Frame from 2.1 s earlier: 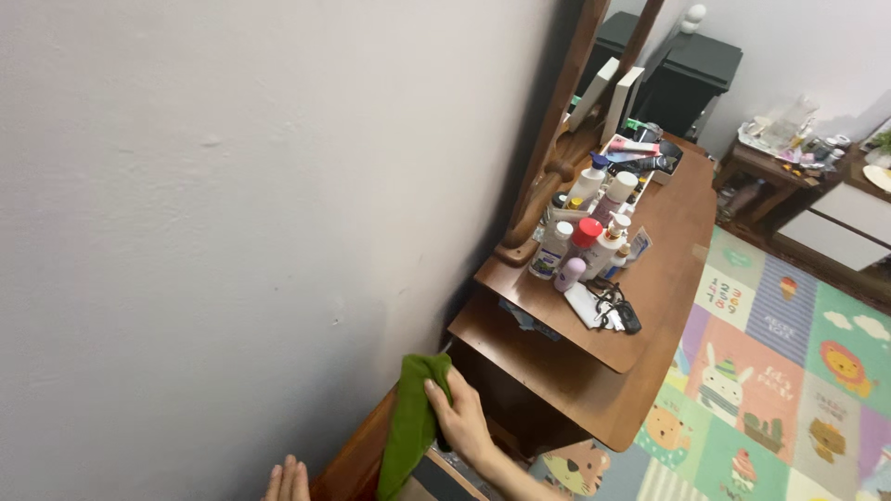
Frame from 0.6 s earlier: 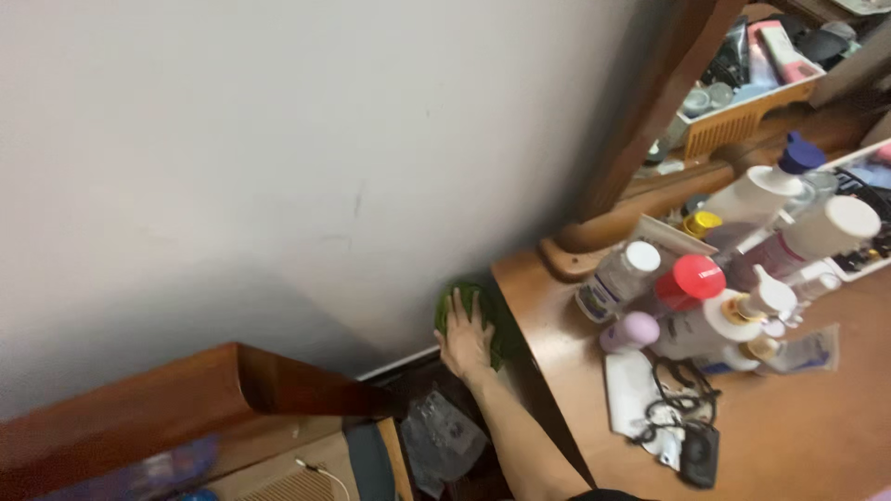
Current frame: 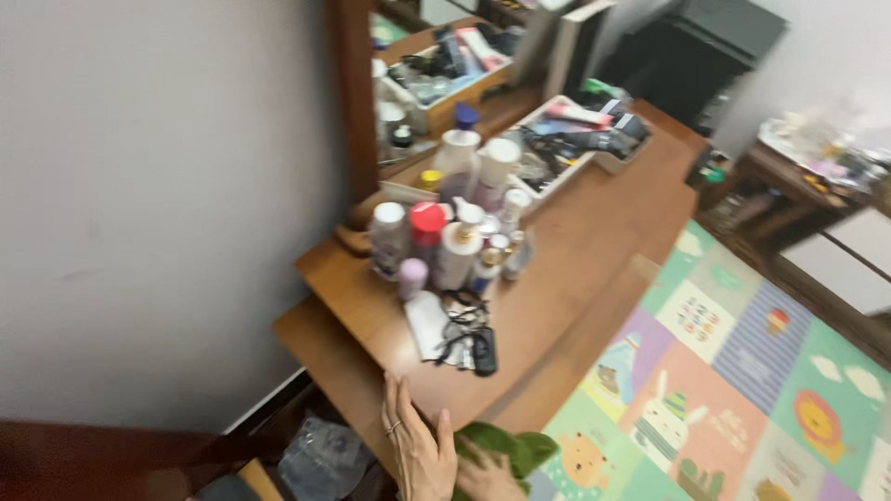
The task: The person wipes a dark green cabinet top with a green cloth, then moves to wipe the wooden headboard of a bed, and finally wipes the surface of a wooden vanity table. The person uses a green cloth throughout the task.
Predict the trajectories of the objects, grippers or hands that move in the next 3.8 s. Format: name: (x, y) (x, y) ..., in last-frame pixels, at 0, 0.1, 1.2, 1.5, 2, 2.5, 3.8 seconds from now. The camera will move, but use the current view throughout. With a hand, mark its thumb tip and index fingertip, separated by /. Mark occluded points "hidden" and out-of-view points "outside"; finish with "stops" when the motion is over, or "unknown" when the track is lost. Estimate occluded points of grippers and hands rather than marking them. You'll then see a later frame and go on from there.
green cloth: (504, 452) (537, 436) (517, 380) (553, 368) (601, 312) (618, 241) (629, 257)
key bunch with black fob, cord and white paper: (461, 337) (461, 337) (528, 370) (603, 394) (743, 364) outside outside
left hand: (443, 411)/(398, 378) (464, 412)/(424, 373) (451, 360)/(437, 348) (472, 375)/(459, 359) (539, 362)/(510, 335) (602, 302)/(581, 276) (645, 310)/(625, 281)
right hand: (468, 477)/(453, 453) (532, 457)/(520, 435) (493, 418)/(487, 390) (532, 398)/(528, 376) (577, 327)/(580, 307) (600, 252)/(599, 239) (613, 262)/(616, 245)

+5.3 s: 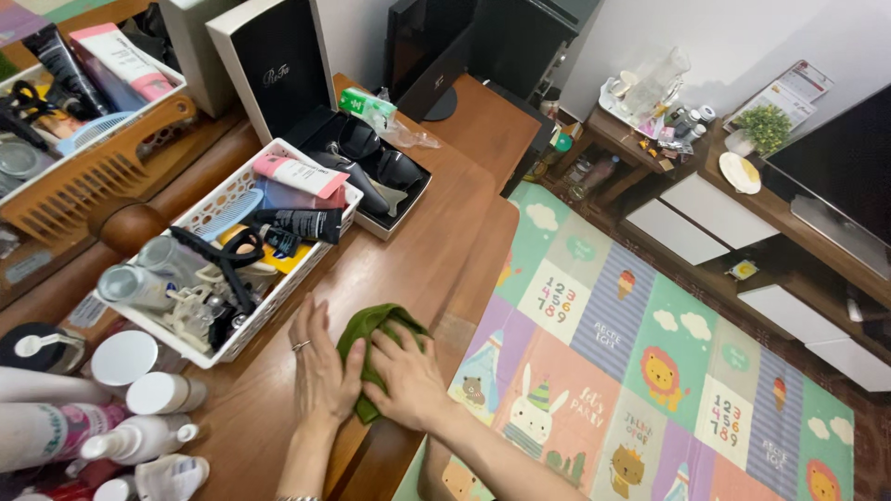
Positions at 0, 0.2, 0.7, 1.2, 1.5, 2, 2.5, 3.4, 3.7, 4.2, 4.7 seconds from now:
green cloth: (379, 351) (417, 292) (451, 251) (469, 225) (464, 258) (471, 411) (454, 356) (508, 273) (531, 209) (495, 277) (423, 403)
left hand: (361, 336)/(318, 300) (370, 321)/(326, 291) (395, 308)/(353, 274) (402, 306)/(360, 272) (406, 305)/(365, 269) (426, 350)/(409, 305) (456, 414)/(439, 369) (481, 362)/(460, 323) (479, 363)/(458, 325) (489, 340)/(467, 303) (334, 357)/(307, 328)
right hand: (370, 381)/(372, 344) (397, 314)/(413, 290) (430, 260)/(444, 247) (447, 233)/(462, 219) (448, 265)/(458, 258) (467, 391)/(467, 383) (438, 383)/(441, 352) (495, 280)/(501, 261) (516, 205)/(528, 197) (481, 282)/(493, 271) (422, 379)/(419, 366)

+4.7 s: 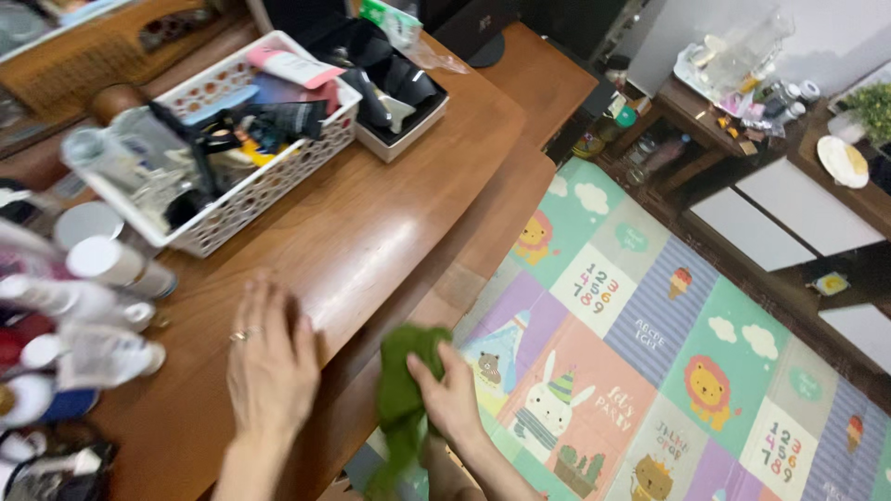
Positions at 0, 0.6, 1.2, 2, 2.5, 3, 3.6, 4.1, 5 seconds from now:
green cloth: (406, 390) (376, 256) (323, 263) (369, 322) (406, 337) (386, 359) (265, 273) (291, 304) (393, 193)
left hand: (308, 324)/(281, 286) (252, 372)/(199, 327) (277, 377)/(196, 330) (238, 344)/(186, 306) (333, 339)/(369, 329) (273, 304)/(280, 319) (220, 335)/(144, 311) (231, 334)/(149, 309) (261, 321)/(187, 300)
right hand: (409, 363)/(409, 347) (349, 252)/(359, 232) (304, 275)/(310, 251) (423, 285)/(395, 285) (489, 231)/(485, 231) (403, 371)/(400, 321) (257, 326)/(229, 267) (289, 351)/(264, 299) (373, 233)/(375, 190)

